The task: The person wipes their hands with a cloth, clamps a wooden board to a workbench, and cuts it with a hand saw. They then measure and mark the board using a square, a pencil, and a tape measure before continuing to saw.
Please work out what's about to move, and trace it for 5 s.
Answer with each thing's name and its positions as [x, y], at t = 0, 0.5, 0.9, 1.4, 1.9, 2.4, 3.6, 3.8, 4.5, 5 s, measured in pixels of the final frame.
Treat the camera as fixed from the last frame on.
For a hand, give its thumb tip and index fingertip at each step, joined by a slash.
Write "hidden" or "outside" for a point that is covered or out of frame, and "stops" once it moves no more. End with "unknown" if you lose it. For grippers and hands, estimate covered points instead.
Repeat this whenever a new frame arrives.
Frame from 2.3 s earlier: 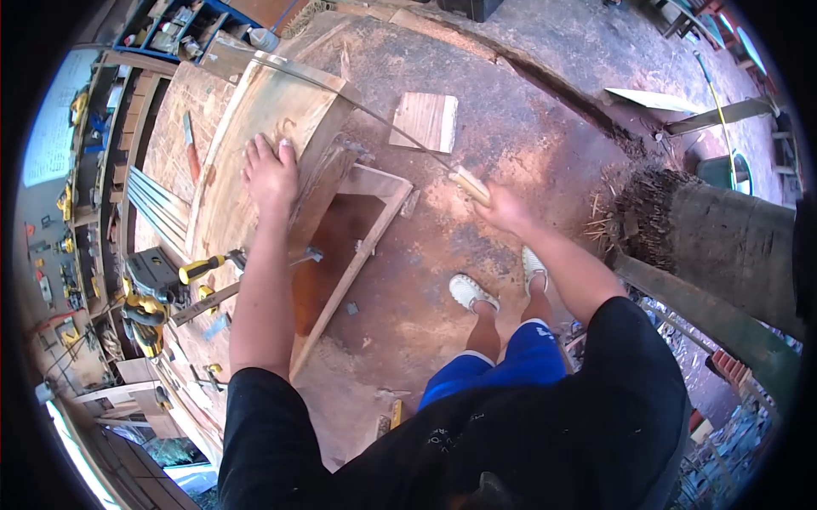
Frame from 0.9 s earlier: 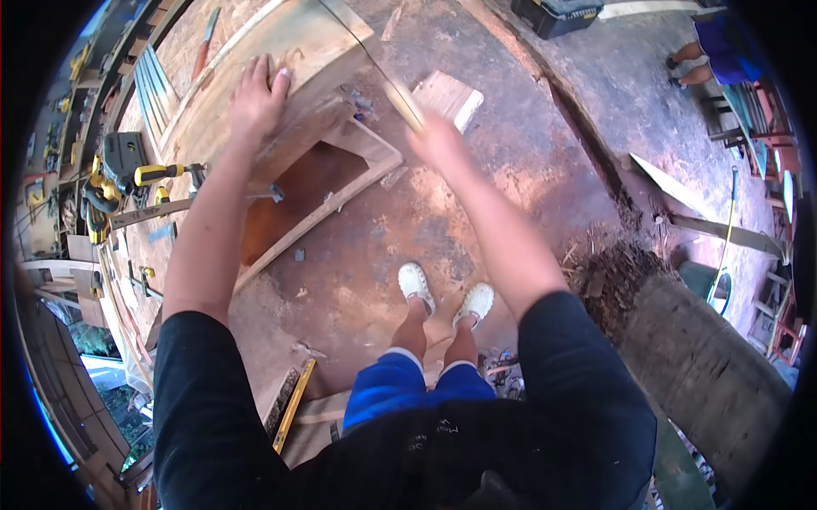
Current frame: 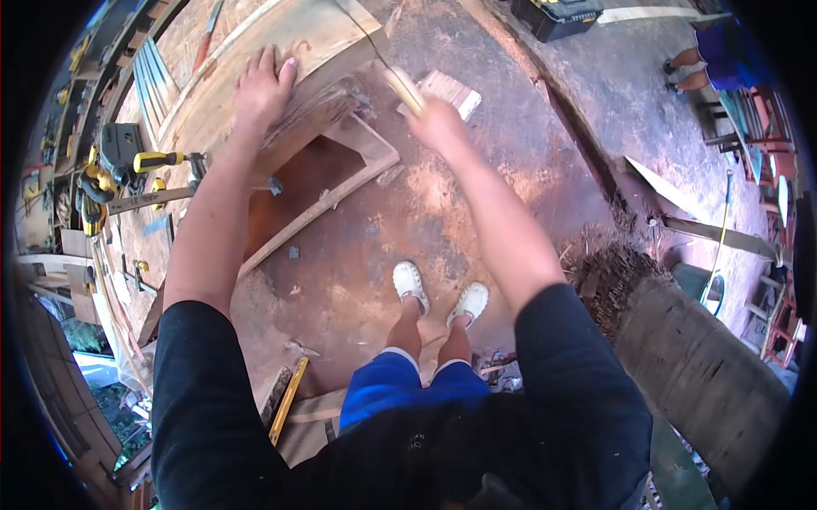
hand saw with long wooden handle: [379, 59] [377, 53] [414, 114] [435, 148] [439, 155] [477, 132] [554, 39] [530, 14] outside [184, 50]
metal try square: hidden hidden hidden hidden hidden hidden hidden hidden [121, 222] [137, 228]
left hand: [291, 66]/[269, 50] [291, 62]/[268, 45] [289, 60]/[266, 43] [291, 66]/[267, 48] [286, 64]/[269, 45] [288, 65]/[272, 45] [386, 61]/[366, 67] [363, 20]/[346, 27] [178, 244]/[182, 250] [170, 245]/[165, 247]
right hand: [409, 118]/[420, 114] [404, 117]/[416, 117] [444, 184]/[454, 178] [457, 207]/[470, 203] [456, 225]/[464, 221] [488, 207]/[498, 206] [600, 95]/[609, 100] [584, 63]/[593, 67] outside [208, 37]/[208, 25]

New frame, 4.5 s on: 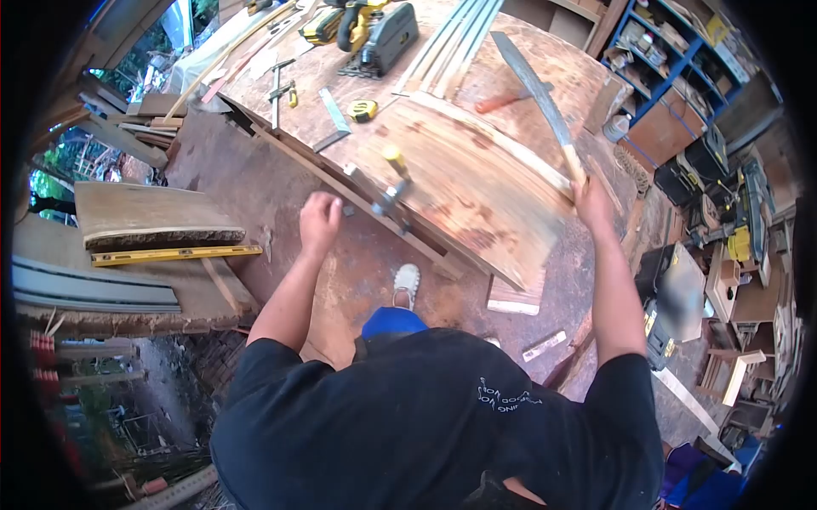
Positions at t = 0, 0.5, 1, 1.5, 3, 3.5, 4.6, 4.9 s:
hand saw with long wooden handle: [558, 127] [502, 79] [516, 93] stops
metal try square: [336, 124] [331, 111] [386, 54] [535, 311] [540, 275] hidden [512, 162] [477, 119]
left hand: [340, 201]/[336, 203] [325, 143]/[321, 136] [340, 108]/[344, 87] [475, 311]/[499, 294] [490, 282]/[528, 256] unknown
right hand: [575, 181]/[585, 180] [516, 107]/[527, 100] [464, 198]/[461, 185] [510, 322]/[508, 318] [520, 294]/[517, 292] [498, 326]/[491, 325] [500, 191]/[503, 189] [477, 126]/[476, 129]

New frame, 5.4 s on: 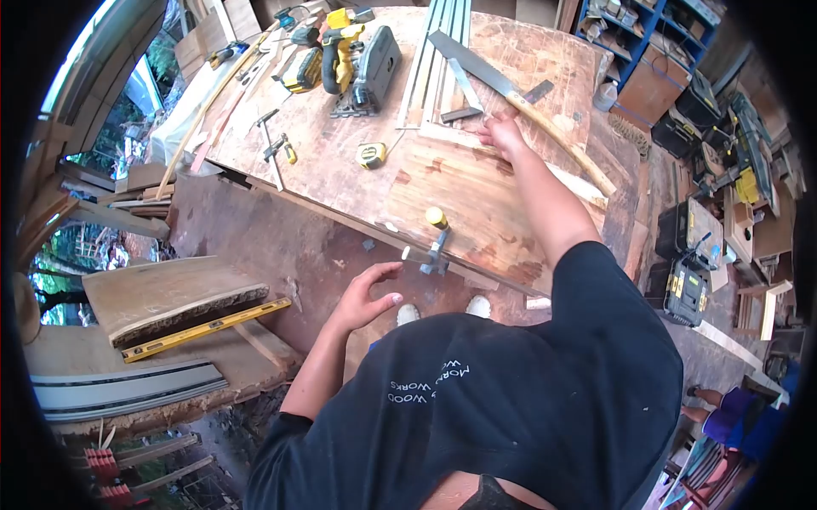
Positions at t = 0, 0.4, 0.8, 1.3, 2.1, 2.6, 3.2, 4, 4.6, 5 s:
pencil: [396, 140] [396, 140] [399, 137] [461, 166] [597, 243] [603, 236] [601, 245] [534, 281] [510, 290] [546, 288]
left hand: [400, 298]/[400, 266] [376, 225]/[374, 210] [389, 148]/[386, 141] [453, 171]/[449, 177] [441, 179]/[443, 163] stops
right hand: [488, 119]/[493, 114] [517, 208]/[514, 202] [522, 230]/[523, 224] [507, 245]/[516, 227] [594, 232]/[600, 219] [598, 228]/[602, 223] [592, 236]/[595, 240] [541, 266]/[548, 256] [490, 282]/[490, 270] [530, 267]/[528, 250]

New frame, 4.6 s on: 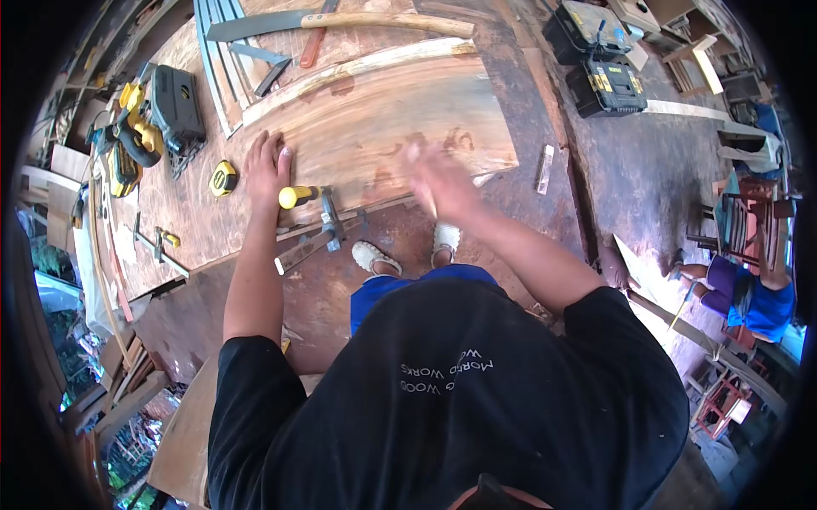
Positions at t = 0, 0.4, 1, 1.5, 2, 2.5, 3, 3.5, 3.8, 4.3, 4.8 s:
pencil: [430, 201] [466, 172] [493, 85] [521, 131] [390, 178] [427, 164] [477, 146] [536, 129] [446, 170] [453, 161] [543, 122]
right hand: [402, 211]/[393, 199] [431, 165]/[417, 149] [476, 84]/[481, 82] [505, 127]/[510, 126] [378, 188]/[380, 181] [408, 179]/[408, 174] [465, 164]/[466, 162] [519, 134]/[518, 131] [434, 178]/[432, 171] [441, 166]/[440, 165] [512, 114]/[507, 124]

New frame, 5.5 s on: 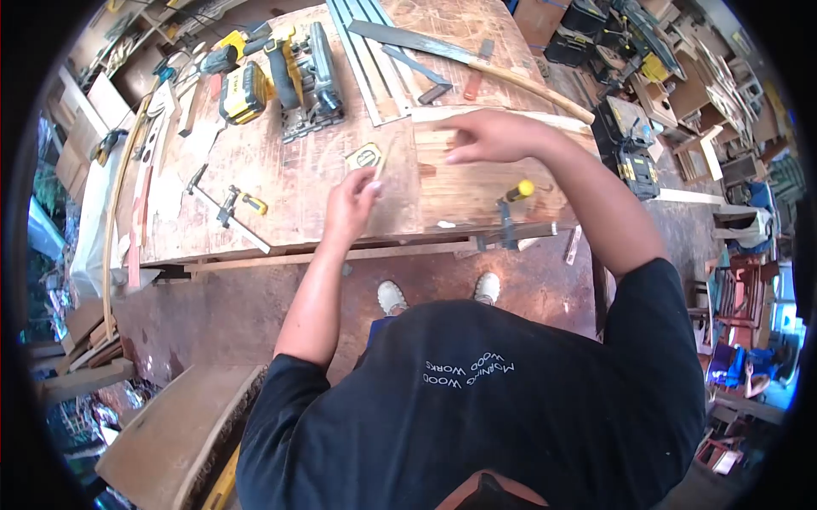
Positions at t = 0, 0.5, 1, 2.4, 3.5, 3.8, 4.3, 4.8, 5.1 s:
large bar clamp with yellow handle: [509, 222] [509, 222] [514, 228] [501, 222] [500, 238] [502, 244] [505, 251] [507, 261] [503, 289]
pencil: [382, 163] [300, 190] stops
left hand: [375, 185]/[373, 171] [369, 184]/[365, 163] [530, 204]/[547, 204] [528, 217]/[523, 194] [508, 224]/[518, 198] [515, 226]/[514, 202] [506, 243]/[517, 224] [496, 253]/[511, 236] [500, 279]/[508, 259]
right hand: [449, 159]/[441, 130] [587, 237]/[566, 226] [538, 219]/[529, 236] [540, 239]/[529, 242] [546, 222]/[537, 252] [549, 232]/[545, 265] [545, 239]/[542, 269] [552, 254]/[545, 282] [565, 261]/[553, 293]

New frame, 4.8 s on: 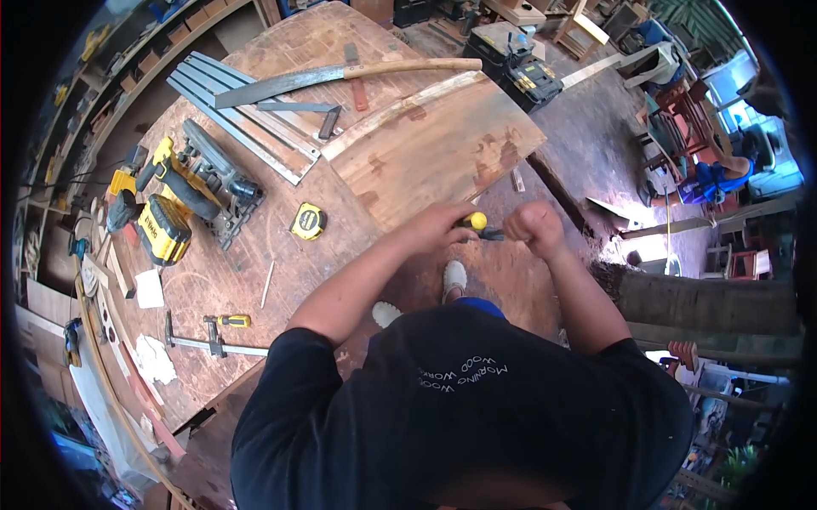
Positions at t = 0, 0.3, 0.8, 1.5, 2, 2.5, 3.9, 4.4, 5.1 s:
large bar clamp with yellow handle: [486, 233] [497, 258] [308, 254] [205, 290] [212, 289] [212, 298] stops
left hand: [476, 235]/[478, 212] [491, 253]/[486, 232] [262, 256]/[264, 232] [159, 326]/[170, 319] [173, 300]/[175, 313] [278, 274]/[244, 285] [348, 292]/[325, 298] [333, 208]/[314, 191] [353, 131]/[335, 137]
right hand: [528, 211]/[532, 235] [542, 211]/[545, 241] [415, 173]/[372, 172] [457, 237]/[461, 233] [484, 205]/[488, 198] [559, 112]/[562, 109] [515, 77]/[521, 71] [525, 134]/[533, 131] [485, 72]/[486, 55]

